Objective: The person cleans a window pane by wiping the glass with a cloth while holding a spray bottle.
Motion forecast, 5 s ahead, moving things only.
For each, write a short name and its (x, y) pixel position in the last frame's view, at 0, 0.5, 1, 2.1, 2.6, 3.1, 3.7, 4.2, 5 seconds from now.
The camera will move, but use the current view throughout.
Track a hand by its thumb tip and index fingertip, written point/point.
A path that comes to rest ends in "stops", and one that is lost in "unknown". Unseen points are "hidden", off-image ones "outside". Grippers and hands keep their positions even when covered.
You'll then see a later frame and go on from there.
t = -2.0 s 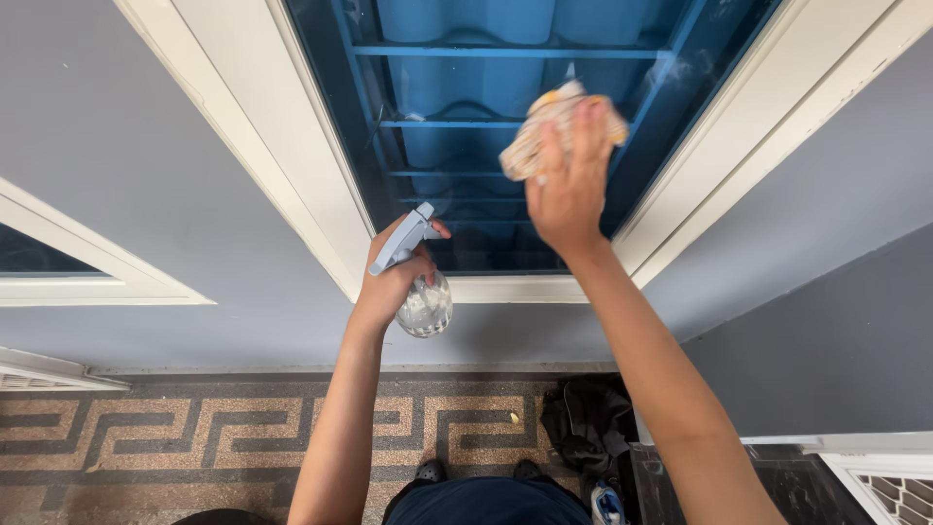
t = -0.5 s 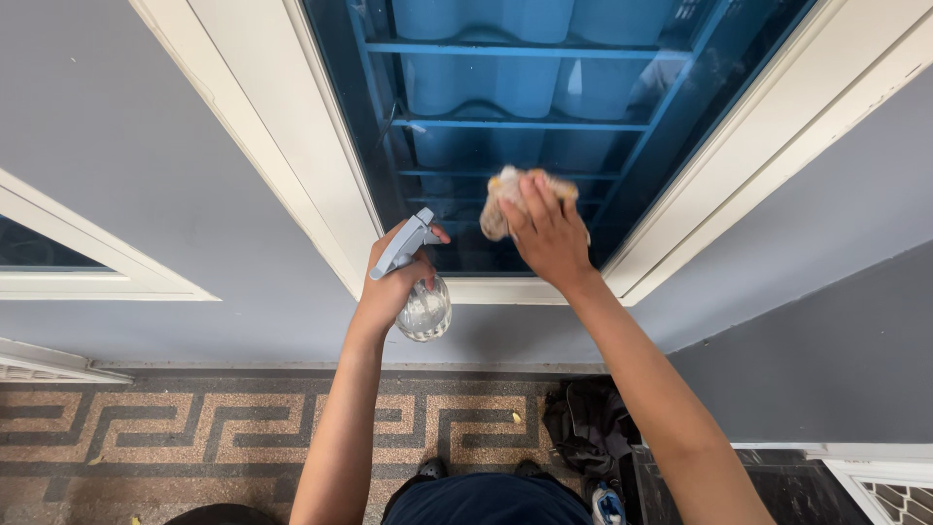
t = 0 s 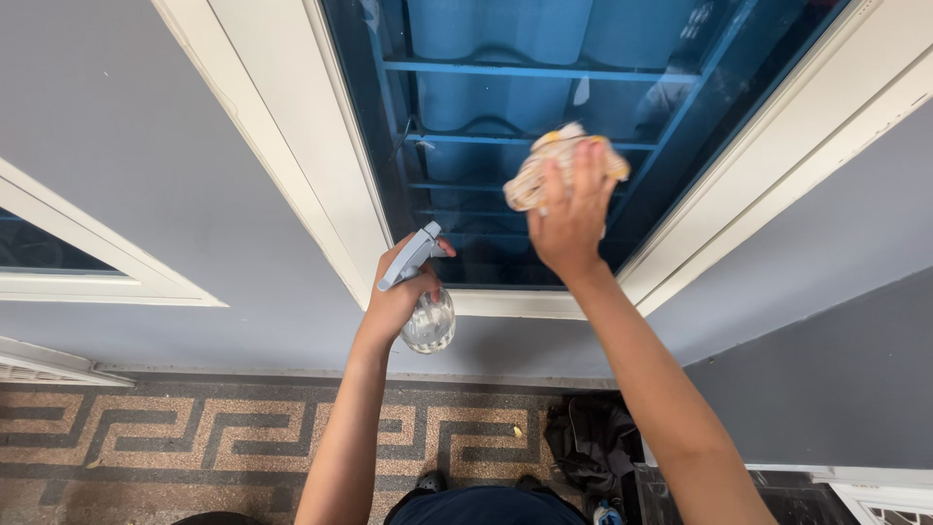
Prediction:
clear spray bottle with pale blue trigger: (423, 293) (401, 301) (383, 307) (375, 305) (382, 301) (377, 305) (382, 300) stops
cream and yellow cloth: (564, 166) (580, 183) (514, 240) (449, 216) (464, 164) (520, 142) (532, 169) (500, 218) (491, 163)
left hand: (431, 284)/(449, 253) (408, 290)/(425, 258) (393, 297)/(408, 266) (386, 295)/(401, 263) (390, 292)/(405, 259) (386, 295)/(398, 262) (390, 289)/(405, 258) stops
right hand: (537, 197)/(551, 162) (548, 202)/(567, 176) (508, 251)/(491, 236) (448, 233)/(429, 212) (450, 198)/(441, 163) (492, 177)/(495, 140) (508, 195)/(511, 163) (487, 230)/(474, 216) (475, 197)/(465, 160)

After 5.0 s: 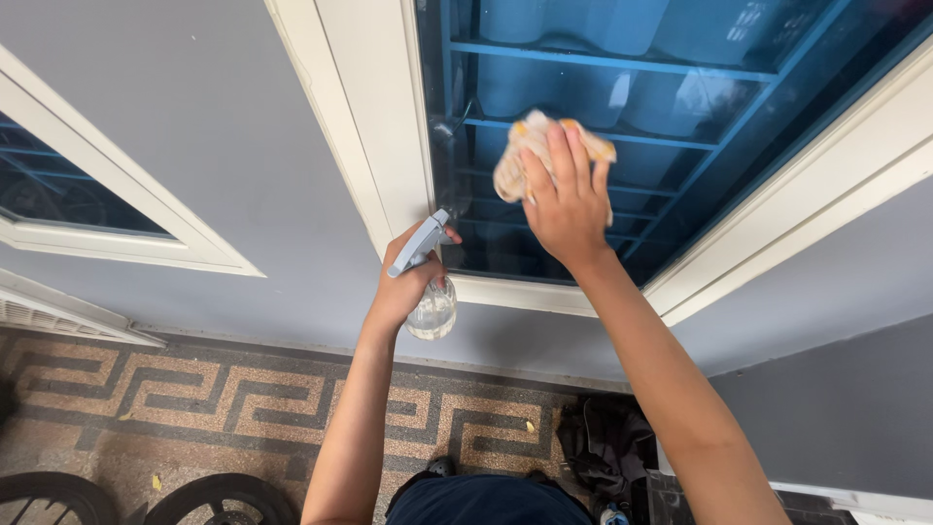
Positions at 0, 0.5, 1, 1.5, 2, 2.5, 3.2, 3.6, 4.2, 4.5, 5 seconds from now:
clear spray bottle with pale blue trigger: (429, 279) (427, 278) (425, 281) (453, 284) (484, 285) (502, 288) (509, 288) (504, 300) (497, 314) (495, 312) (492, 306)
cream and yellow cloth: (551, 156) (530, 186) (499, 232) (519, 219) (650, 183) (709, 183) (686, 184) (666, 243) (664, 242) (629, 236) (601, 218)
left hand: (436, 269)/(453, 238) (435, 269)/(451, 236) (434, 272)/(448, 239) (461, 275)/(480, 242) (494, 279)/(513, 250) (514, 281)/(533, 252) (515, 282)/(538, 251) (515, 292)/(535, 264) (511, 309)/(529, 285) (510, 303)/(528, 280) (506, 301)/(524, 272)
right hand: (529, 190)/(526, 151) (513, 202)/(500, 180) (498, 249)/(482, 230) (519, 235)/(504, 214) (612, 205)/(642, 180) (666, 197)/(722, 178) (657, 200)/(704, 179) (631, 251)/(660, 234) (635, 251)/(662, 230) (607, 249)/(625, 229) (580, 236)/(595, 213)

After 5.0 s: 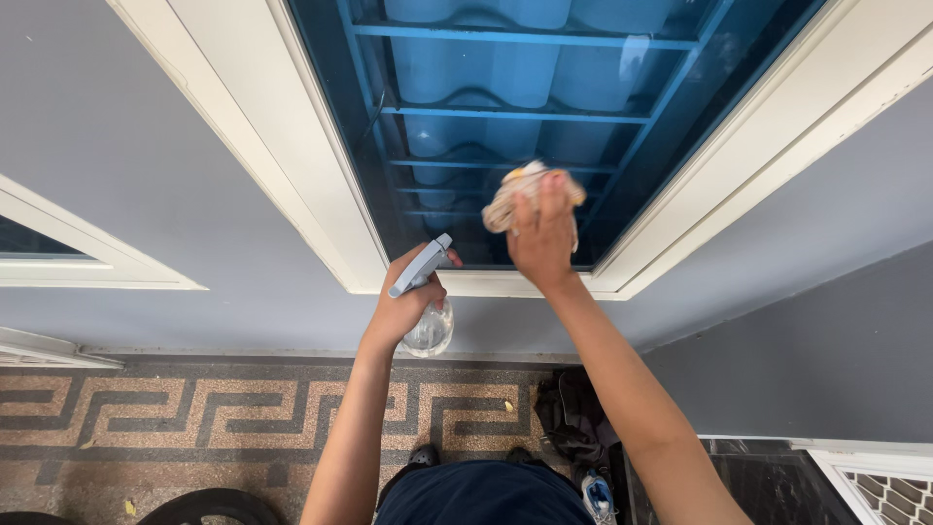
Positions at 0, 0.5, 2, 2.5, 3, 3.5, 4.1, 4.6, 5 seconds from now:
clear spray bottle with pale blue trigger: (424, 299) (414, 297) (397, 270) (388, 271) (372, 284) (362, 287) (356, 289) (352, 288) (348, 288)
cream and yellow cloth: (532, 197) (542, 188) (494, 212) (468, 192) (484, 165) (506, 163) (495, 156) (462, 182) (389, 146)
left hand: (438, 292)/(454, 260) (427, 290)/(444, 260) (407, 258)/(421, 228) (399, 259)/(411, 228) (382, 274)/(394, 243) (371, 278)/(386, 246) (367, 279)/(381, 248) (362, 279)/(375, 246) (359, 278)/(371, 245)
right hand: (516, 217)/(524, 192) (520, 205)/(532, 181) (491, 227)/(476, 207) (461, 209)/(453, 187) (469, 191)/(466, 164) (490, 184)/(492, 157) (478, 179)/(478, 147) (448, 197)/(435, 172) (384, 177)/(355, 141)

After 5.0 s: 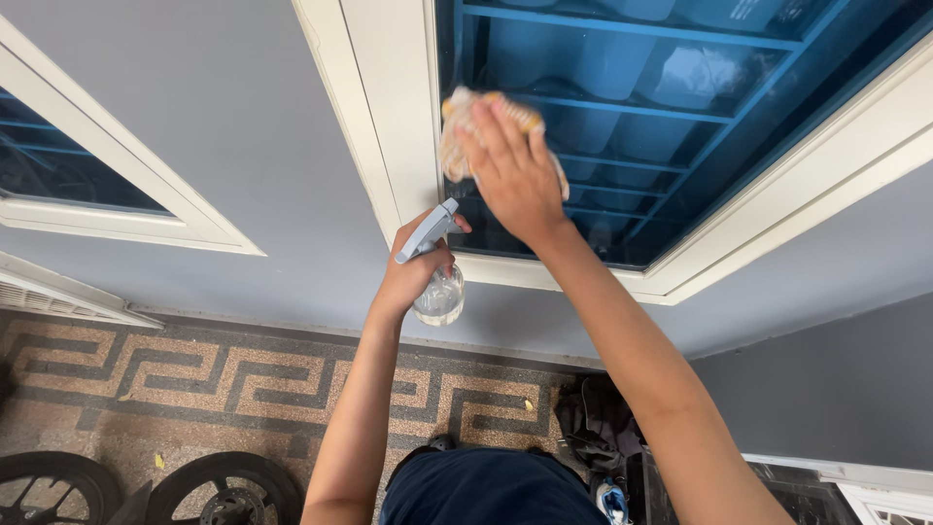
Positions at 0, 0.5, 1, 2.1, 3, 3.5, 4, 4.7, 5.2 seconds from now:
clear spray bottle with pale blue trigger: (434, 267) (427, 269) (418, 275) (423, 283) (436, 283) (465, 282) (486, 284) (513, 282) (524, 284)
cream and yellow cloth: (491, 134) (509, 112) (549, 208) (482, 247) (564, 250) (552, 267) (538, 263) (569, 273) (594, 246)
left hand: (446, 258)/(461, 227) (436, 259)/(451, 227) (426, 268)/(441, 237) (428, 277)/(446, 247) (445, 276)/(462, 246) (475, 275)/(492, 247) (497, 277)/(514, 248) (525, 275)/(543, 248) (536, 280)/(554, 249)
right hand: (479, 163)/(462, 126) (491, 150)/(487, 102) (538, 223)/(529, 203) (485, 264)/(465, 244) (548, 266)/(546, 253) (552, 282)/(539, 266) (544, 280)/(525, 263) (570, 289)/(556, 275) (598, 260)/(592, 240)

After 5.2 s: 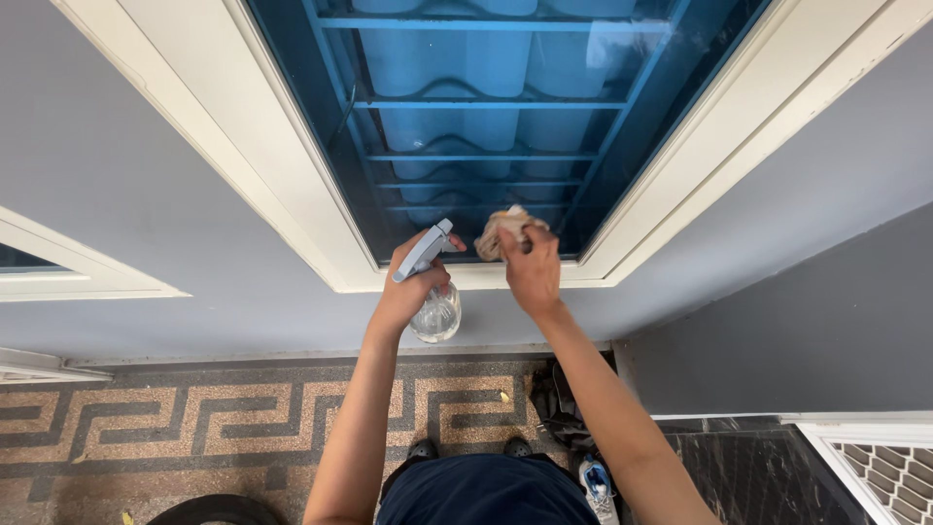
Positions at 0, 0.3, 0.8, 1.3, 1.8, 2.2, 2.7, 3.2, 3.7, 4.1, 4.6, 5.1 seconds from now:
clear spray bottle with pale blue trigger: (432, 284) (431, 285) (445, 283) (433, 283) (424, 290) (407, 299) (366, 307) (337, 313) (345, 309) (373, 301) (394, 292) (413, 286)
cream and yellow cloth: (509, 232) (545, 254) (535, 243) (607, 171) (563, 253) (523, 256) (428, 266) (391, 262) (375, 113) (580, 132) (543, 182) (515, 160)
left hand: (443, 278)/(456, 244) (442, 276)/(457, 246) (456, 274)/(471, 245) (445, 275)/(460, 244) (434, 282)/(449, 253) (416, 292)/(429, 260) (373, 296)/(386, 265) (349, 303)/(358, 272) (352, 302)/(362, 268) (381, 298)/(393, 263) (403, 292)/(415, 253) (422, 281)/(436, 244)
right hand: (517, 245)/(504, 226) (544, 270)/(532, 245) (526, 260)/(529, 232) (589, 184)/(642, 152) (553, 265)/(572, 241) (517, 275)/(530, 248) (435, 284)/(428, 259) (394, 279)/(381, 255) (366, 156)/(347, 106) (548, 160)/(581, 112) (532, 193)/(528, 173) (502, 182)/(497, 149)

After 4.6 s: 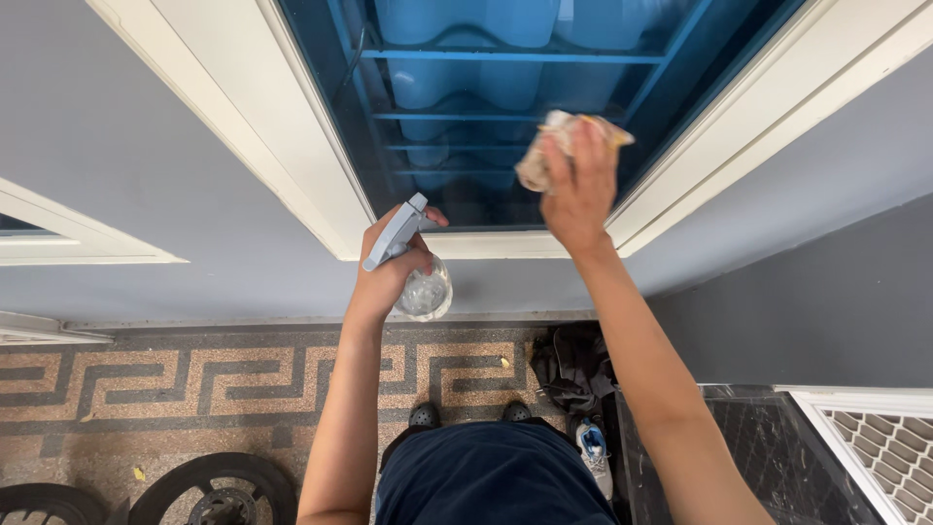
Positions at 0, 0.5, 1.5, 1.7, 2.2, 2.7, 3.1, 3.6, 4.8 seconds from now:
clear spray bottle with pale blue trigger: (414, 261) (433, 255) (429, 235) (436, 228) (434, 230) (430, 230) (423, 233) (418, 233) (406, 231)
cream and yellow cloth: (570, 149) (541, 125) (664, 66) (574, 63) (657, 12) (658, 88) (581, 143) (538, 113) (499, 76)
left hand: (424, 261)/(437, 221) (443, 250)/(458, 213) (441, 230)/(457, 194) (445, 227)/(461, 189) (444, 226)/(461, 188) (438, 227)/(453, 192) (429, 231)/(447, 193) (426, 230)/(440, 190) (412, 230)/(429, 190)
right hand: (557, 161)/(556, 139) (525, 148)/(524, 112) (620, 90)/(675, 44) (552, 102)/(567, 50) (622, 58)/outside (619, 111)/(663, 64) (558, 170)/(558, 123) (521, 146)/(521, 99) (485, 121)/(487, 58)

